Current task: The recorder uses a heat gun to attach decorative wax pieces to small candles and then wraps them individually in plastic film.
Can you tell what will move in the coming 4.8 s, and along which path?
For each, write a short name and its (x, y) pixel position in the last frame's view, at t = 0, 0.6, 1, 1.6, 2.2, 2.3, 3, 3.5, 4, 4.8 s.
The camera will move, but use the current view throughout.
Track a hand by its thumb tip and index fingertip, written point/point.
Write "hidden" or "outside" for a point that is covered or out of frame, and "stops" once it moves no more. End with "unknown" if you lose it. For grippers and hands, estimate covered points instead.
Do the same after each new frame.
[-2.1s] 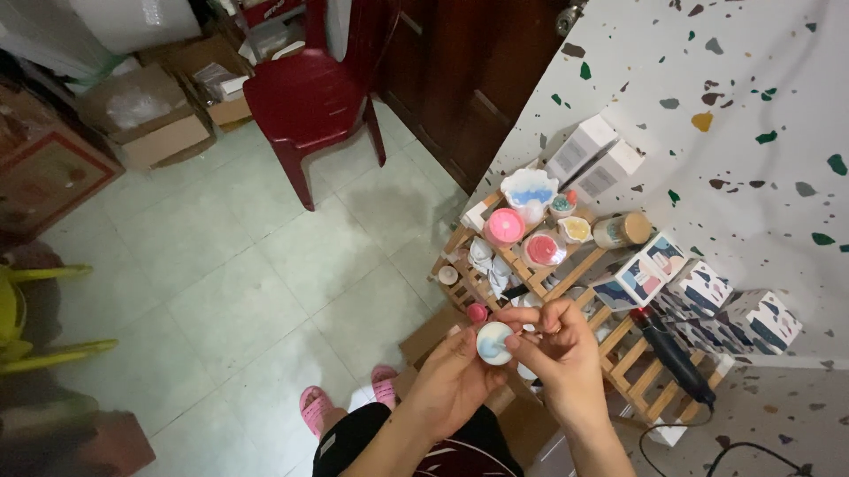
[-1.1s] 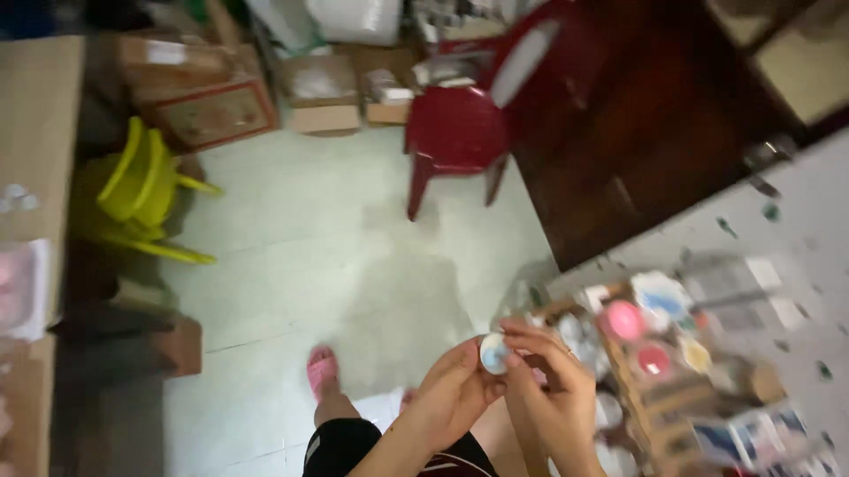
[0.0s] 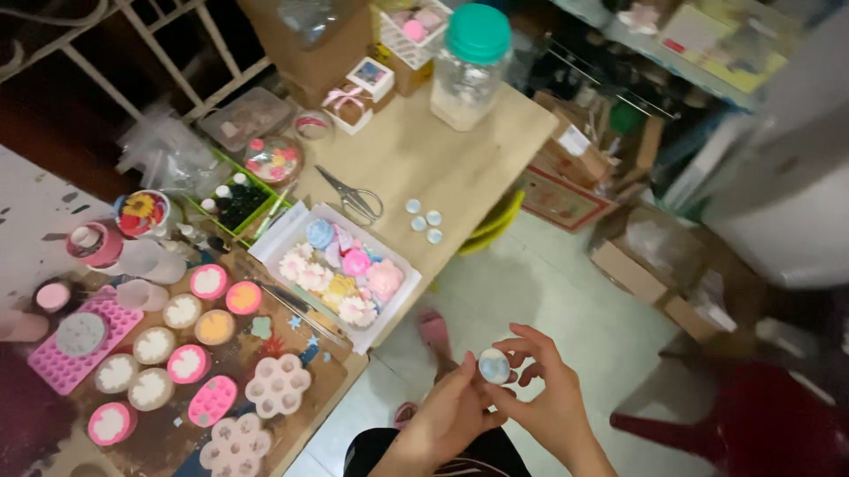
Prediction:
small blue and white tealight candle: (494, 366) (457, 227) (445, 224) (429, 190) (393, 157) stops
small blue and white tealight candle: (413, 205) (413, 205) (413, 205) (415, 189) (379, 165) stops
small blue and white tealight candle: (432, 217) (432, 217) (432, 217) (432, 195) (396, 171) stops
small blue and white tealight candle: (418, 223) (418, 223) (418, 223) (413, 200) (364, 174) stops
small blue and white tealight candle: (434, 236) (434, 236) (434, 236) (434, 236) (398, 211) (399, 210) (388, 178) (375, 176) stops
left hand: (467, 353)/(504, 357) (367, 304)/(385, 311) (355, 309)/(368, 305) (334, 356)/(349, 352) (326, 380)/(344, 376) (326, 376)/(343, 373) (337, 388)/(347, 373) (336, 380)/(350, 372) (342, 325)/(337, 317) (297, 292)/(304, 276)
right hand: (492, 383)/(513, 325) (457, 229)/(459, 207) (458, 267)/(467, 246) (419, 213)/(422, 199) (405, 240)/(407, 214) (399, 239)/(401, 213) (391, 193)/(400, 179) (395, 204)/(395, 207) (384, 215)/(377, 220) (378, 253)/(369, 243)

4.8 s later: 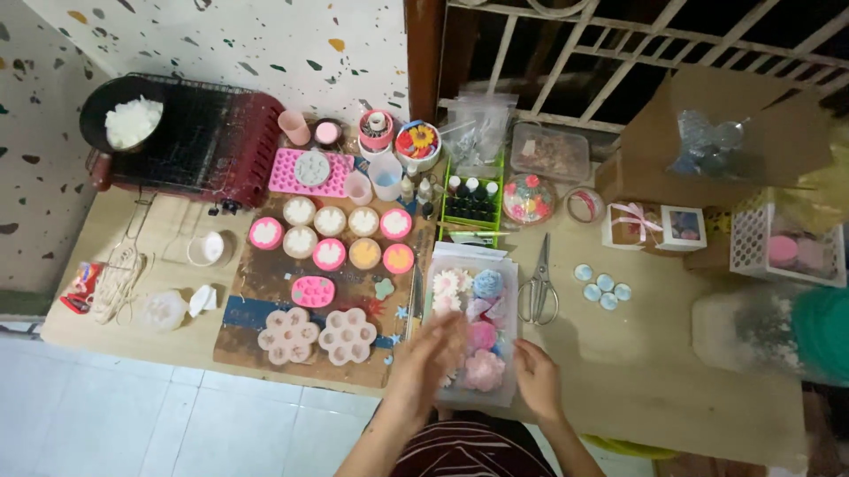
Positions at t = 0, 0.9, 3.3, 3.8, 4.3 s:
round translucent silicone flower mold: (329, 221) (329, 221) (329, 221) (342, 211) (435, 329)
white wax flower with pink center: (329, 220) (329, 220) (329, 220) (342, 208) (435, 329)
left hand: (431, 329)/(449, 318) (252, 379)/(269, 380) (330, 225)/(314, 190) (344, 218)/(322, 193) (438, 329)/(439, 300)
right hand: (512, 352)/(516, 336) (440, 282)/(452, 265) unknown

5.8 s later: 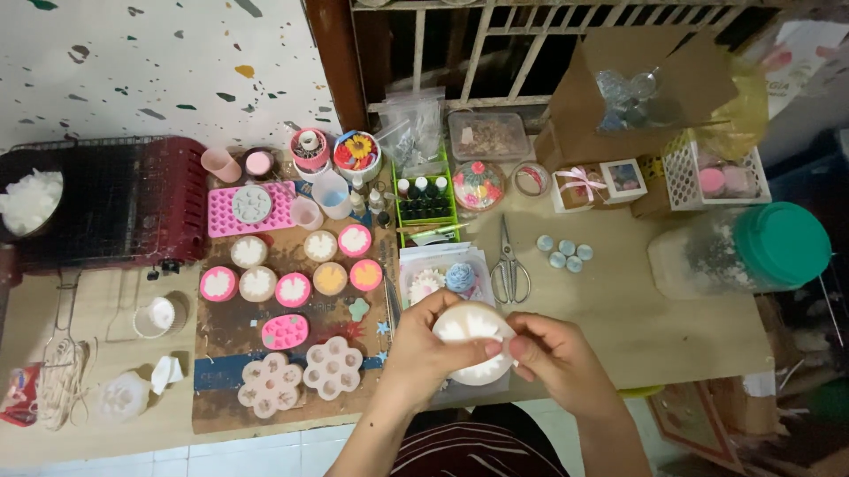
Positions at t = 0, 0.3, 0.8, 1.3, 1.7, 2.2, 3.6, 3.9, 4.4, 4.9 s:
round translucent silicone flower mold: (474, 343) (475, 333) (475, 334) (483, 346) (482, 346) (483, 333) (488, 345) stops
white wax flower with pink center: (474, 343) (475, 333) (475, 334) (483, 346) (482, 346) (483, 333) (490, 348) stops
left hand: (497, 345)/(478, 321) (493, 328)/(475, 310) (488, 322)/(477, 310) (494, 339)/(483, 315) (501, 355)/(495, 327) (500, 329)/(490, 309) (494, 326)/(492, 327) (500, 326)/(492, 326) (493, 320)/(488, 320) (492, 318)/(486, 323)
right hand: (510, 341)/(500, 341) (507, 354)/(508, 345) (504, 359)/(501, 347) (506, 364)/(501, 352) (510, 370)/(499, 356) (507, 367)/(500, 349) (507, 385)/(502, 366) (510, 385)/(502, 357) (504, 380)/(501, 343) (503, 384)/(500, 340)

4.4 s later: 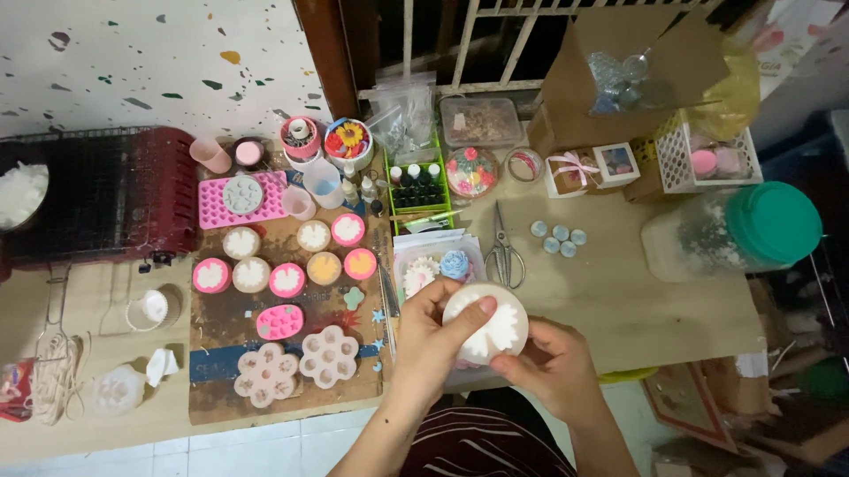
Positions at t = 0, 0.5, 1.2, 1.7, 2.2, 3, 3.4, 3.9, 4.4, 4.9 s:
round translucent silicone flower mold: (486, 325) (485, 324) (507, 304) (509, 329) (503, 326) (505, 334) (506, 337) (518, 330) (507, 342) (507, 335)
white wax flower with pink center: (488, 327) (487, 326) (508, 304) (509, 329) (503, 326) (505, 335) (507, 338) (519, 337) (507, 347) (507, 336)
left hand: (487, 303)/(481, 303) (486, 301)/(480, 306) (476, 310)/(484, 294) (464, 308)/(487, 308) (460, 302)/(486, 303) (462, 324)/(477, 310) (460, 317)/(481, 308) (476, 331)/(485, 314) (467, 320)/(481, 312) (466, 309)/(487, 308)
right hand: (498, 363)/(495, 327) (498, 368)/(494, 325) (518, 338)/(511, 314) (557, 304)/(523, 301) (554, 314)/(520, 306) (552, 312)/(515, 303) (554, 309)/(510, 305) (556, 334)/(525, 298) (554, 317)/(513, 311) (556, 314)/(513, 308)

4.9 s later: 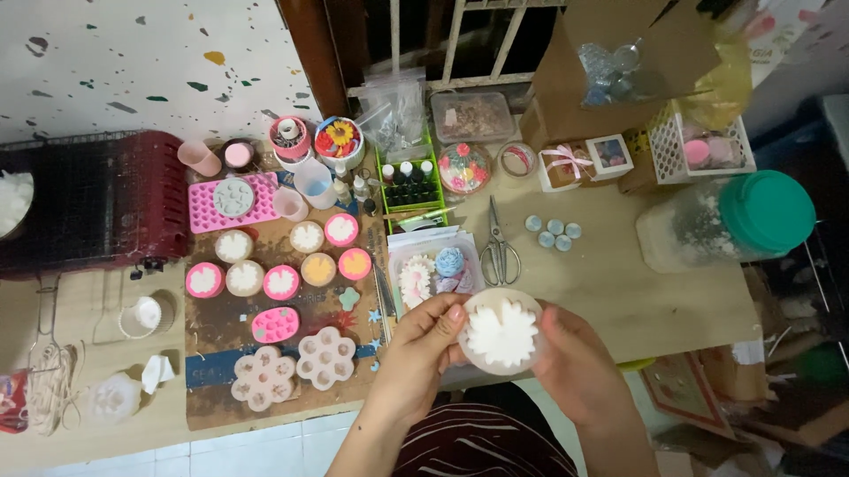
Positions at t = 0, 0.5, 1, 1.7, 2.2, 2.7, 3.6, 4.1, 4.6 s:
round translucent silicone flower mold: (501, 331) (495, 316) (492, 313) (483, 310) (447, 307) (380, 317) (295, 409) (307, 382) (256, 294)
white wax flower with pink center: (501, 333) (501, 321) (503, 319) (524, 323) (567, 292) (498, 258) (442, 309) (425, 305) (425, 305)
left hand: (459, 306)/(481, 304) (460, 308)/(472, 301) (461, 309)/(475, 304) (454, 306)/(465, 301) (409, 304)/(424, 299) (343, 324)/(356, 321) (259, 436)/(279, 424) (267, 411)/(286, 392) (237, 301)/(243, 299)
right hand: (551, 309)/(507, 303) (474, 348)/(528, 284) (480, 342)/(533, 289) (502, 344)/(539, 288) (609, 296)/(546, 271) (522, 261)/(498, 254) (453, 300)/(448, 295) (439, 295)/(440, 284) (406, 310)/(409, 305)

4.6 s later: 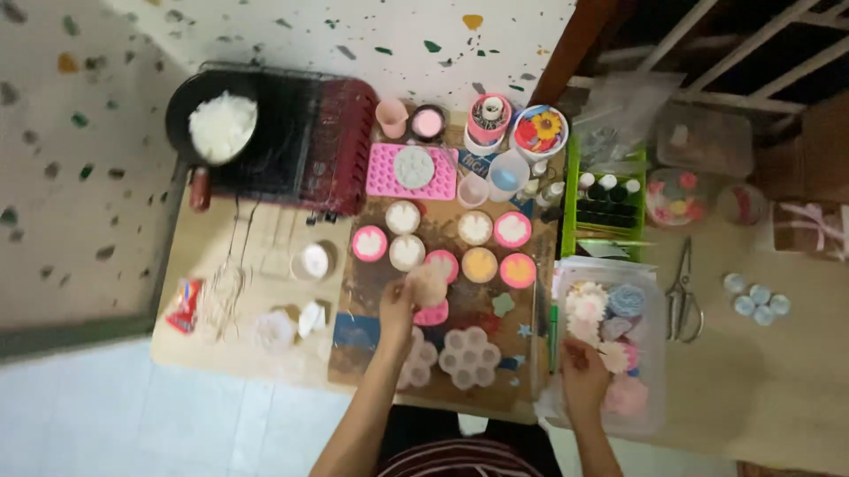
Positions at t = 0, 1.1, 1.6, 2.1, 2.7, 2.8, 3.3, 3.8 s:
round translucent silicone flower mold: (426, 284) (438, 233) stops
left hand: (409, 286)/(411, 283) (517, 257)/(519, 226) (516, 256)/(520, 227) (438, 247)/(434, 230) (417, 256)/(398, 220) stops
right hand: (565, 351)/(568, 345) (519, 442)/(530, 436) (523, 444)/(536, 437) (532, 465)/(541, 459) (458, 315)/(479, 289) (443, 291)/(468, 264) (438, 288)/(464, 261) (475, 290)/(509, 272)

